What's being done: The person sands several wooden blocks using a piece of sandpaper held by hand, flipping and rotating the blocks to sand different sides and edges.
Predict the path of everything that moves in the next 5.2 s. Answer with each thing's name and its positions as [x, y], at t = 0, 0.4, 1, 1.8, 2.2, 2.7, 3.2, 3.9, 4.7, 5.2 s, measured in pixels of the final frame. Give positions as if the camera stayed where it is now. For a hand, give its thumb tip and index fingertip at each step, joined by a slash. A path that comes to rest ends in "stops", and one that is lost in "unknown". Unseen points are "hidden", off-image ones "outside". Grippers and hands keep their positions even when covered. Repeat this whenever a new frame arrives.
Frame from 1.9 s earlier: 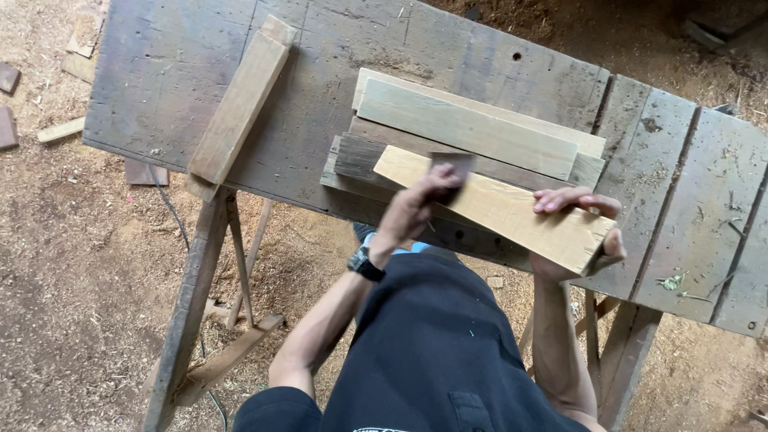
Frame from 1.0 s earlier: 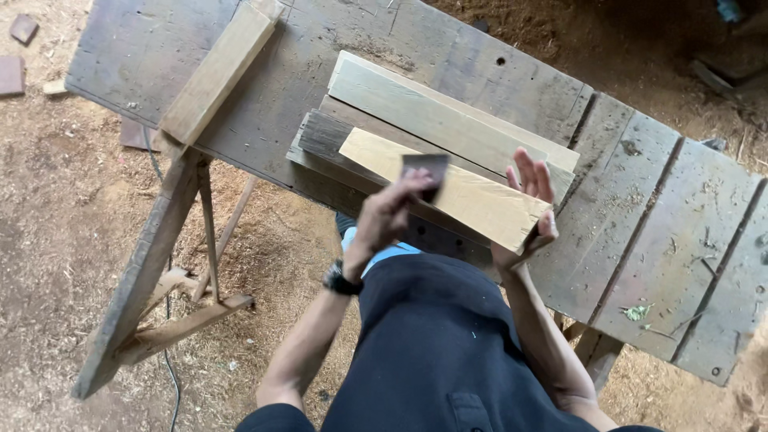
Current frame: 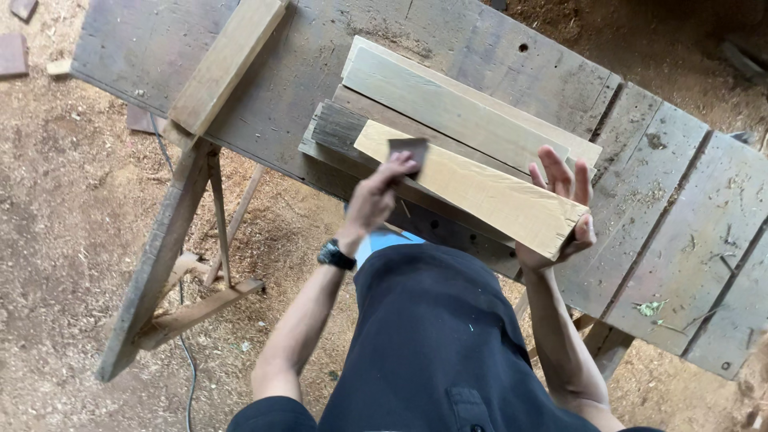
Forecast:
pale yellow wooden block: [468, 187] [432, 168] [394, 151] [404, 152] [425, 160] [434, 142] [463, 133] [418, 152] [357, 178] [361, 181]
brown sandpaper sheet: [407, 158] [462, 178] [429, 164] [443, 183] [413, 145] [483, 155] [505, 128] [518, 144] [466, 158] [471, 147]
left hand: [396, 181]/[415, 166] [414, 209]/[448, 189] [379, 185]/[411, 169] [392, 197]/[429, 195] [378, 167]/[415, 147] [456, 192]/[480, 147] [474, 148]/[456, 81] [436, 121]/[426, 135] [406, 135]/[407, 153] [415, 133]/[413, 154]
right hand: [589, 218]/[583, 157] [551, 196]/[546, 133] [497, 176]/[489, 112] [510, 174]/[495, 113] [519, 185]/[503, 127] [543, 152]/[515, 98] [546, 154]/[530, 145] [498, 158]/[521, 130] [446, 185]/[443, 147] [447, 163]/[440, 131]

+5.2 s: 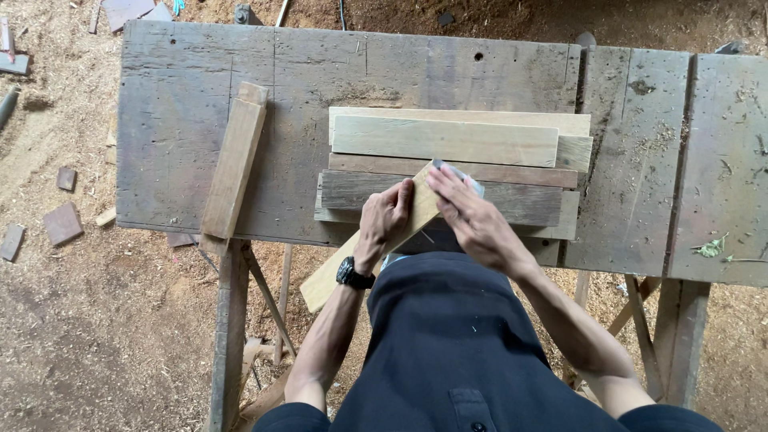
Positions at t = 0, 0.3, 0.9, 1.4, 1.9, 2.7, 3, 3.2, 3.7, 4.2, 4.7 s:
pale yellow wooden block: [377, 236] [376, 226] [382, 224] [372, 217] [365, 219] [378, 230] [376, 229] [374, 233] [364, 232] [370, 237] [372, 227]
brown sandpaper sheet: [458, 181] [458, 177] [449, 156] [451, 158] [447, 173] [442, 149] [427, 150] [438, 165] [428, 157] [435, 156] [439, 175]
left hand: [409, 181]/[414, 196] [408, 175]/[413, 193] [415, 176]/[422, 187] [405, 168]/[414, 180] [397, 168]/[405, 185] [407, 180]/[415, 194] [398, 177]/[408, 197] [404, 183]/[412, 198] [393, 175]/[402, 192] [408, 184]/[416, 192] [403, 177]/[413, 183]
right hand: [442, 203]/[427, 176] [446, 197]/[432, 170] [450, 176]/[439, 147] [448, 179]/[438, 150] [444, 195]/[432, 163] [441, 179]/[443, 167] [444, 177]/[447, 169] [444, 178]/[439, 159] [442, 190]/[429, 172] [440, 186]/[435, 166] [445, 205]/[438, 187]

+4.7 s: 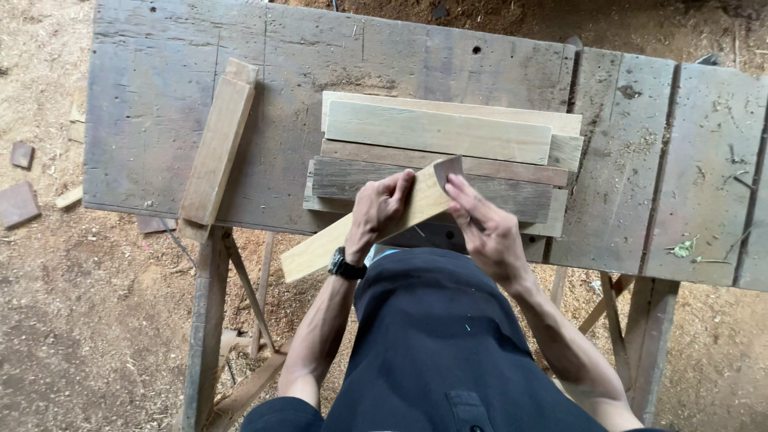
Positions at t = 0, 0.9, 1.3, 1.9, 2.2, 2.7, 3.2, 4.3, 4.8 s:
pale yellow wooden block: [374, 222] [381, 221] [379, 225] [360, 237] [362, 243] [348, 248] [343, 244] [367, 246] [365, 239]
brown sandpaper sheet: [450, 173] [456, 157] [449, 160] [427, 178] [420, 172] [423, 192] [424, 184] [447, 191] [458, 200]
left hand: [411, 172]/[418, 178] [407, 173]/[411, 192] [404, 176]/[403, 202] [401, 192]/[403, 206] [400, 194]/[406, 207] [397, 201]/[399, 213] [388, 191]/[394, 200] [405, 194]/[412, 202] [407, 185]/[411, 195]
right hand: [454, 204]/[448, 185] [470, 173]/[457, 160] [460, 176]/[448, 160] [445, 190]/[434, 176] [431, 190]/[422, 170] [432, 206]/[422, 187] [430, 213]/[423, 190] [452, 221]/[444, 197] [457, 230]/[451, 202]

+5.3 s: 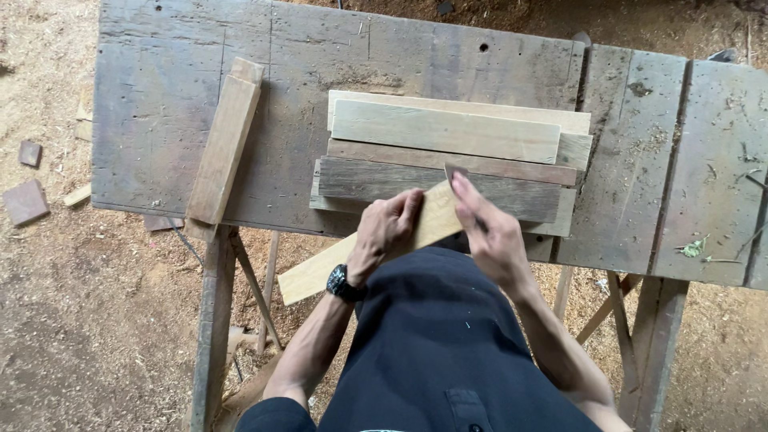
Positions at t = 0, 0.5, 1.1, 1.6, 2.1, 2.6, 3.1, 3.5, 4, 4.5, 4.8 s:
pale yellow wooden block: [373, 244] [365, 239] [354, 239] [352, 235] [369, 238] [361, 234] [368, 240] [378, 240] [391, 238] [388, 233] [399, 230]
brown sandpaper sheet: [457, 181] [438, 169] [458, 203] [450, 185] [443, 170] [437, 184] [444, 178] [450, 179] [450, 171] [446, 196] [472, 190]
left hand: [411, 191]/[418, 202] [402, 186]/[409, 191] [398, 182]/[405, 192] [399, 174]/[406, 185] [401, 182]/[410, 194] [398, 176]/[405, 194] [406, 179]/[412, 197] [412, 184]/[420, 199] [420, 191]/[424, 215] [412, 187]/[423, 211] [418, 178]/[425, 207]
right hand: [460, 211]/[453, 183] [441, 201]/[434, 174] [435, 233]/[429, 202] [426, 213]/[421, 183] [455, 182]/[444, 160] [451, 212]/[439, 184] [455, 205]/[445, 176] [460, 212]/[451, 181] [461, 207]/[451, 175] [463, 239]/[451, 200] [495, 195]/[477, 166]

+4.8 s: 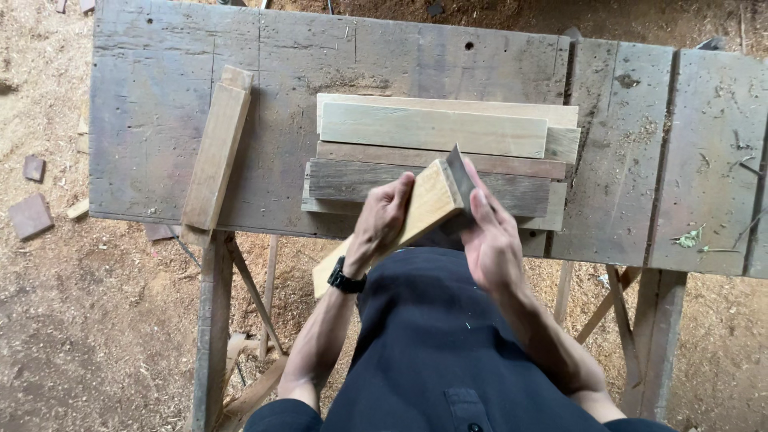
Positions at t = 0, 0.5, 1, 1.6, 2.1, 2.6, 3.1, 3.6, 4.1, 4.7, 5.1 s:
pale yellow wooden block: [390, 228] [376, 225] [366, 231] [358, 232] [348, 230] [350, 229] [339, 224] [345, 222] [338, 226] [323, 243] [320, 244]
brown sandpaper sheet: [458, 186] [454, 184] [445, 174] [434, 156] [419, 180] [419, 149] [414, 154] [419, 136] [414, 150] [390, 175] [382, 183]
left hand: [407, 176]/[416, 204] [395, 171]/[403, 192] [380, 173]/[392, 192] [374, 169]/[388, 187] [358, 168]/[377, 188] [357, 169]/[379, 186] [350, 162]/[373, 181] [349, 163]/[373, 187] [347, 166]/[371, 184] [344, 179]/[362, 194] [347, 186]/[362, 209]
right hand: [481, 190]/[464, 162] [472, 196]/[462, 165] [442, 195]/[452, 157] [440, 196]/[439, 177] [413, 211]/[410, 188] [412, 197]/[413, 171] [408, 196]/[408, 170] [410, 186]/[410, 161] [409, 197]/[408, 174] [399, 191]/[395, 172] [399, 212]/[390, 196]

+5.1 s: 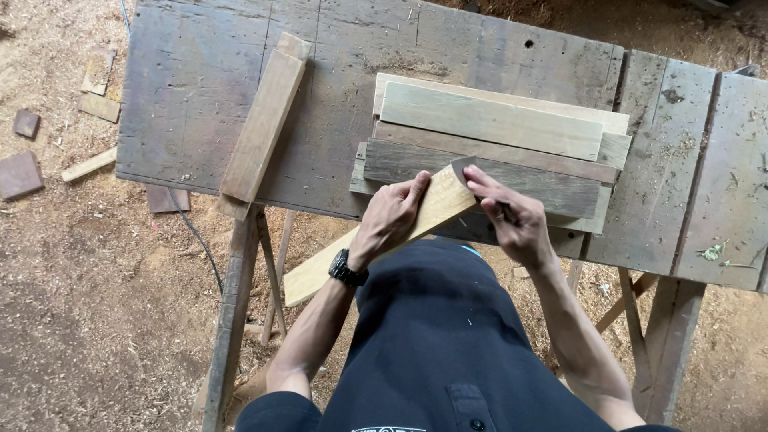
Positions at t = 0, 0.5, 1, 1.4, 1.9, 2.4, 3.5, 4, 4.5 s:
pale yellow wooden block: [385, 232] [403, 248] [426, 243] [454, 243] [461, 246] [470, 258] [463, 243] [454, 243] [469, 231]
brown sandpaper sheet: [466, 174] [474, 187] [491, 196] [523, 187] [539, 213] [552, 226] [545, 185] [526, 238] [556, 175]
left hand: [425, 174]/[426, 200] [444, 197]/[442, 231] [452, 193]/[453, 233] [475, 193]/[478, 232] [491, 195]/[493, 231] [509, 204]/[506, 229] [490, 206]/[486, 231] [498, 208]/[499, 203] [493, 179]/[489, 218]
right hand: [481, 204]/[471, 187] [502, 232]/[483, 207] [507, 246]/[497, 223] [544, 232]/[526, 211] [567, 266]/[543, 240] [586, 269]/[555, 242] [553, 244]/[539, 227] [528, 286]/[520, 253] [565, 223]/[549, 199]

